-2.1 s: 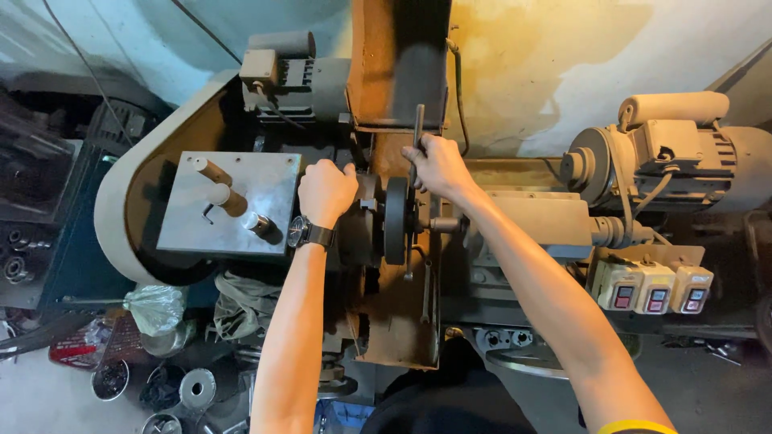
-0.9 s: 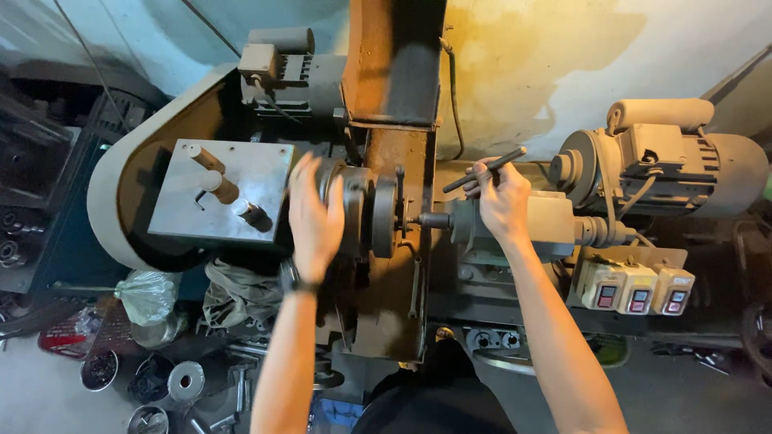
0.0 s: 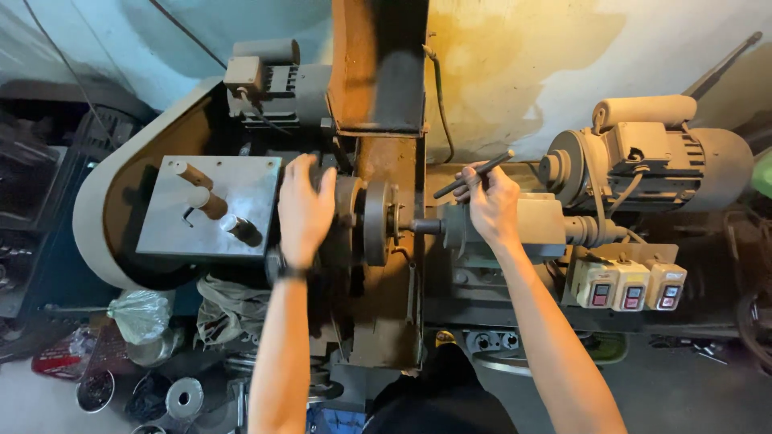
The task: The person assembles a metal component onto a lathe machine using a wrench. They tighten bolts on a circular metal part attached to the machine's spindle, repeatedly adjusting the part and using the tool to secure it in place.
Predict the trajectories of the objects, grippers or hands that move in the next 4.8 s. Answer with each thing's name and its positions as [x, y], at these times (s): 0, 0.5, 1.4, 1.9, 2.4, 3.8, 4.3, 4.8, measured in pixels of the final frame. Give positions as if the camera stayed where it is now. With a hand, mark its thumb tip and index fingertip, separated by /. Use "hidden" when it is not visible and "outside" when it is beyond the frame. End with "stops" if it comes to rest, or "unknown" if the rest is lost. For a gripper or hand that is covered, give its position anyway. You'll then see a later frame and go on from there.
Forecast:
dark metal rod: [473, 175] [474, 175] [398, 146] [412, 140] [469, 166] [467, 169] [473, 165] [398, 145]
left hand: [329, 178]/[306, 163] [323, 268]/[294, 251] [328, 170]/[308, 180] [329, 168]/[308, 176] [325, 266]/[299, 253] [323, 172]/[308, 158] [328, 168]/[312, 179] [324, 175]/[304, 178]
right hand: [467, 168]/[466, 171] [467, 168]/[465, 171] [389, 140]/[396, 153] [405, 133]/[409, 145] [462, 161]/[464, 161] [461, 165]/[460, 167] [465, 159]/[463, 164] [389, 145]/[395, 158]

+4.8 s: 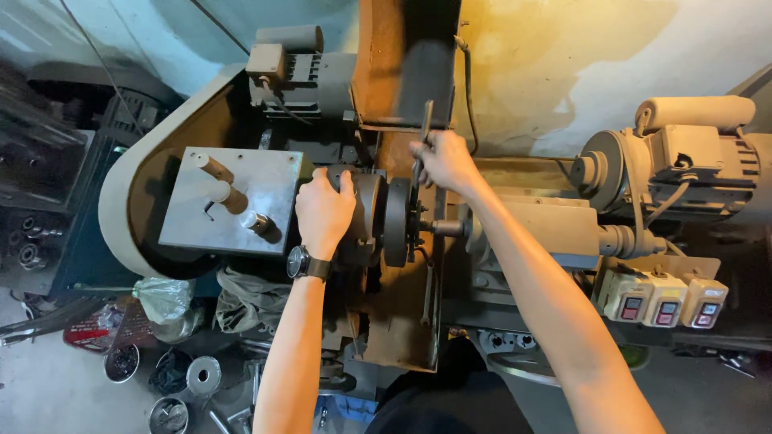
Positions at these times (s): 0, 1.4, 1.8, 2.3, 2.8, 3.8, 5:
dark metal rod: [422, 145] [507, 174] [526, 279] [408, 360] [522, 188] [514, 179] [390, 370]
metal handwheel with crank handle: [326, 382] [326, 382] [312, 386] [327, 382] [309, 401] [309, 401] [309, 389]
left hand: [346, 173]/[326, 175] [350, 227]/[326, 209] [307, 364]/[297, 359] [319, 370]/[297, 380] [351, 273]/[329, 249] [349, 223]/[324, 206] [317, 368]/[291, 378]
right hand: [413, 144]/[418, 158] [501, 167]/[499, 171] [528, 264]/[518, 261] [405, 360]/[399, 361] [520, 186]/[515, 187] [507, 173]/[504, 175] [385, 374]/[378, 373]

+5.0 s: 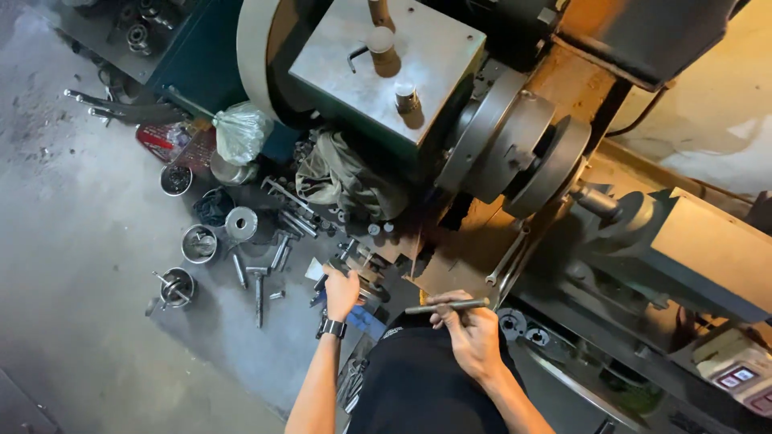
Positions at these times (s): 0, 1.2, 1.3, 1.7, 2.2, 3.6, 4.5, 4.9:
dark metal rod: [448, 306] [706, 184] [705, 185] [703, 182] [706, 187] [705, 190] [708, 193] [720, 180]
round lathe chuck with metal disc: [513, 147] [493, 147] [497, 150] [485, 149] [500, 151] [488, 153] [508, 153] [495, 160]
metal handwheel with crank handle: [352, 283] [448, 309] stops
left hand: [354, 269]/[326, 265] [520, 85]/[494, 86] [520, 90]/[494, 85] [447, 208]/[432, 180] [516, 107]/[498, 86] [445, 213]/[433, 189] [489, 158]/[476, 124] [519, 95]/[497, 86]
right hand: [442, 307]/[434, 303] [711, 173]/[702, 175] [710, 174]/[700, 175] [704, 170]/[694, 173] [710, 174]/[699, 175] [709, 177]/[697, 179] [712, 180]/[700, 181] [732, 165]/[714, 166]

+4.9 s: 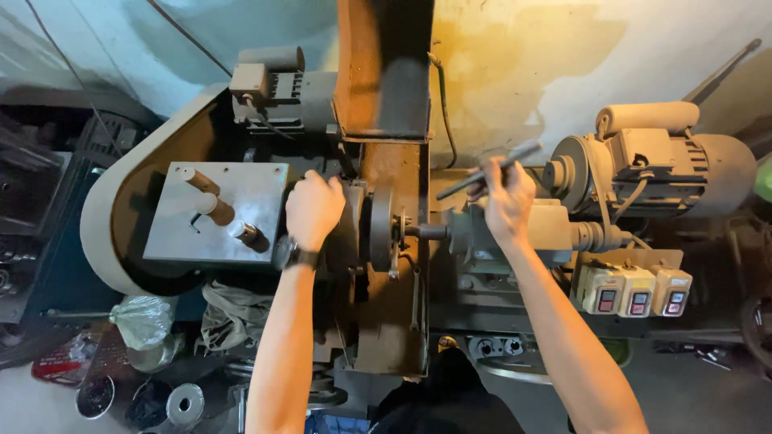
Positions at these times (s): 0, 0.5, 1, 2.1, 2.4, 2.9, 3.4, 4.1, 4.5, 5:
dark metal rod: [487, 171] [403, 160] [475, 142] [482, 169] [480, 168] [483, 170] [483, 171] [483, 172] [461, 162] [404, 159]
left hand: [334, 177]/[317, 177] [343, 173]/[324, 184] [334, 175]/[316, 180] [330, 238]/[305, 223] [338, 288]/[308, 275] [344, 167]/[323, 167] [330, 251]/[307, 236] [327, 239]/[302, 222] [334, 186]/[313, 186] [341, 177]/[317, 189]
right hand: [485, 160]/[480, 164] [394, 153]/[401, 166] [466, 138]/[464, 143] [476, 165]/[478, 167] [474, 164]/[476, 165] [479, 164]/[478, 165] [478, 163]/[478, 165] [477, 164]/[477, 167] [457, 152]/[455, 160] [395, 153]/[402, 168]

